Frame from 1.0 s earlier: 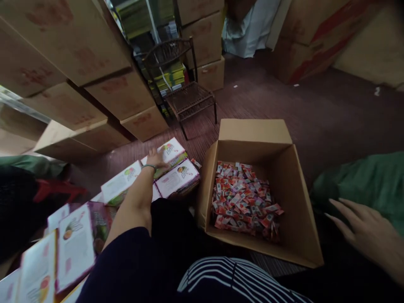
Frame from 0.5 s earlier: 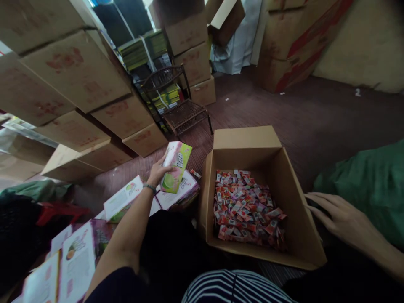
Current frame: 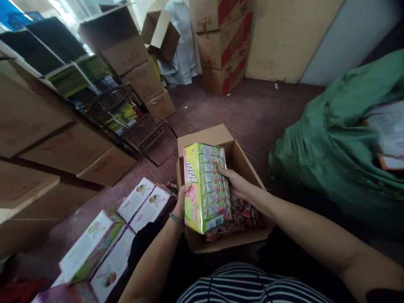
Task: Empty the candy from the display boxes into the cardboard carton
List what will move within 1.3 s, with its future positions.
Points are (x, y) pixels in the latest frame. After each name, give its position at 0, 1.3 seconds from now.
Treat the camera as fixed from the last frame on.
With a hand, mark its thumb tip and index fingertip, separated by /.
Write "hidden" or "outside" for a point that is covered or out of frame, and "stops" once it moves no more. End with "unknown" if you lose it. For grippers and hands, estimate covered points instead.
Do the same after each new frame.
green guava candy display box: (206, 187) (213, 194)
right hand: (214, 169)/(209, 173) (213, 169)/(219, 174)

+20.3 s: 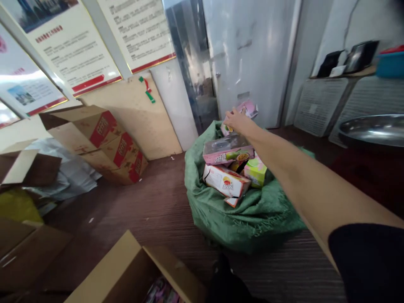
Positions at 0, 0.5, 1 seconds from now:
purple passion fruit candy display box: (241, 115) (217, 144) hidden

